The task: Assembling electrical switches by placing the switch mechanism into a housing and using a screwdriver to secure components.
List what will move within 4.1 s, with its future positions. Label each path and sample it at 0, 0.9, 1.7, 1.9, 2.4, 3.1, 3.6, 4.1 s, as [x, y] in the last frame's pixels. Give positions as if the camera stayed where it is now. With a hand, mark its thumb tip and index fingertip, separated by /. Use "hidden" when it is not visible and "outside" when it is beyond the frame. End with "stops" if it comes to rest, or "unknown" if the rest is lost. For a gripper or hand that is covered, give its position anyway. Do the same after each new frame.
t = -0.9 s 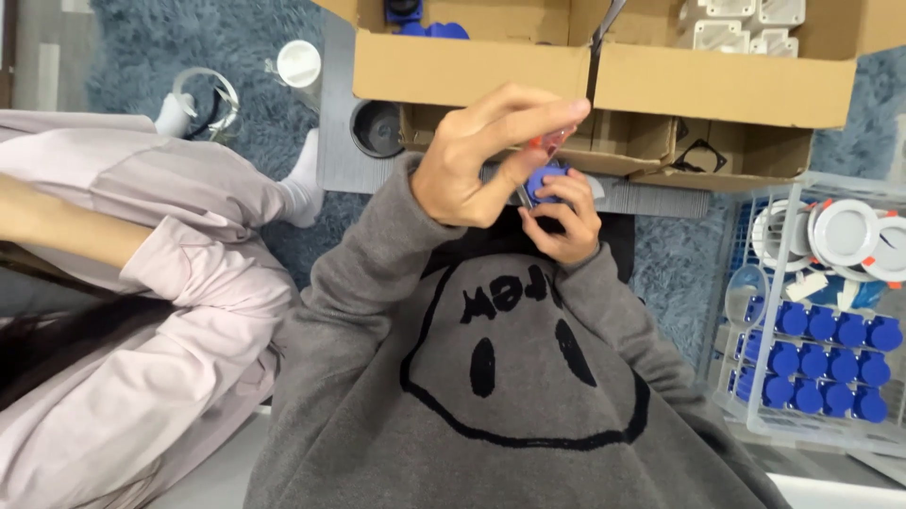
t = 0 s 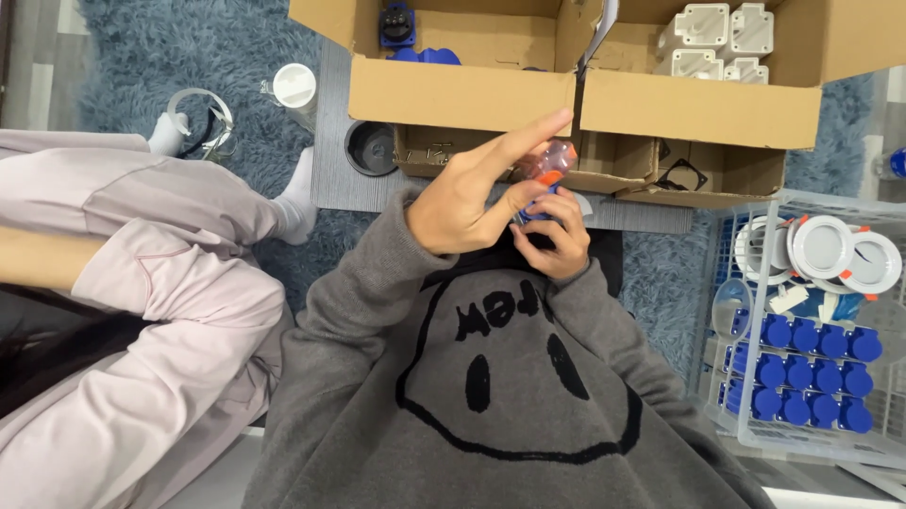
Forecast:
white switch housing with blue cap: [538, 206] [532, 210] [536, 230] [535, 241] [527, 253] [535, 258] [547, 256] [541, 247]
orange-handled screwdriver: [546, 167] [570, 334] [552, 282] stops
left hand: [543, 188]/[556, 117] [564, 351]/[600, 328] [543, 281]/[549, 269] [515, 248]/[536, 265] [496, 248]/[525, 218] [516, 261]/[533, 221] [530, 293]/[540, 223] [517, 255]/[526, 203]
right hand: [516, 224]/[525, 231] [541, 229]/[551, 209] [529, 249]/[547, 204] [532, 268]/[558, 212] [533, 292]/[552, 237] [542, 288]/[552, 235] [554, 272]/[557, 219] [538, 276]/[543, 242]

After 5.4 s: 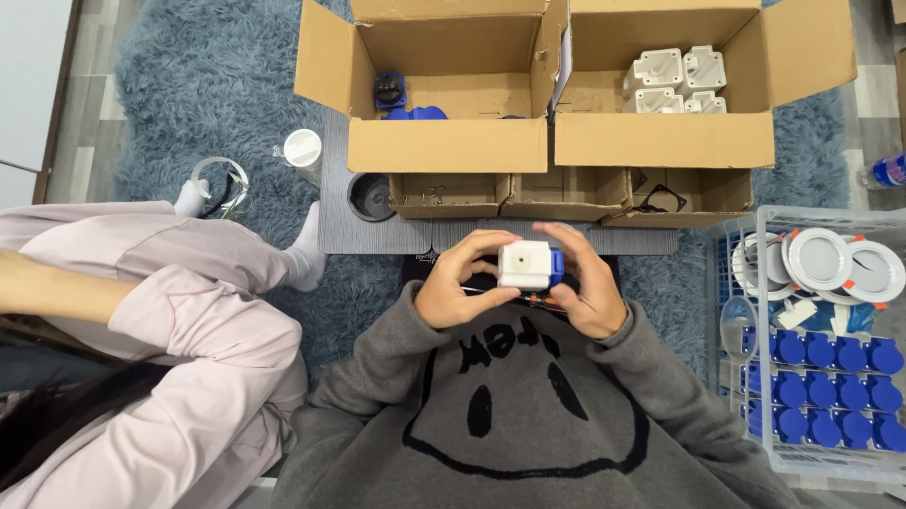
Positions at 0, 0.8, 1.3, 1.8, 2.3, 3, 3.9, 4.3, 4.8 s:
white switch housing with blue cap: [529, 264] [530, 263] [521, 263] [530, 265] [531, 252] [566, 240] [541, 243] [662, 248] [812, 390]
left hand: [518, 290]/[516, 236] [519, 300]/[512, 228] [501, 265]/[511, 233] [525, 297]/[517, 246] [500, 257]/[517, 219] [554, 283]/[555, 215] [531, 271]/[534, 249] [511, 275]/[513, 251] [519, 275]/[527, 259]
right hand: [553, 287]/[546, 223] [557, 280]/[553, 220] [526, 294]/[537, 249] [555, 264]/[544, 223] [552, 278]/[547, 246] [579, 255]/[587, 205] [560, 255]/[554, 201] [661, 273]/[689, 225] [807, 401]/[829, 374]

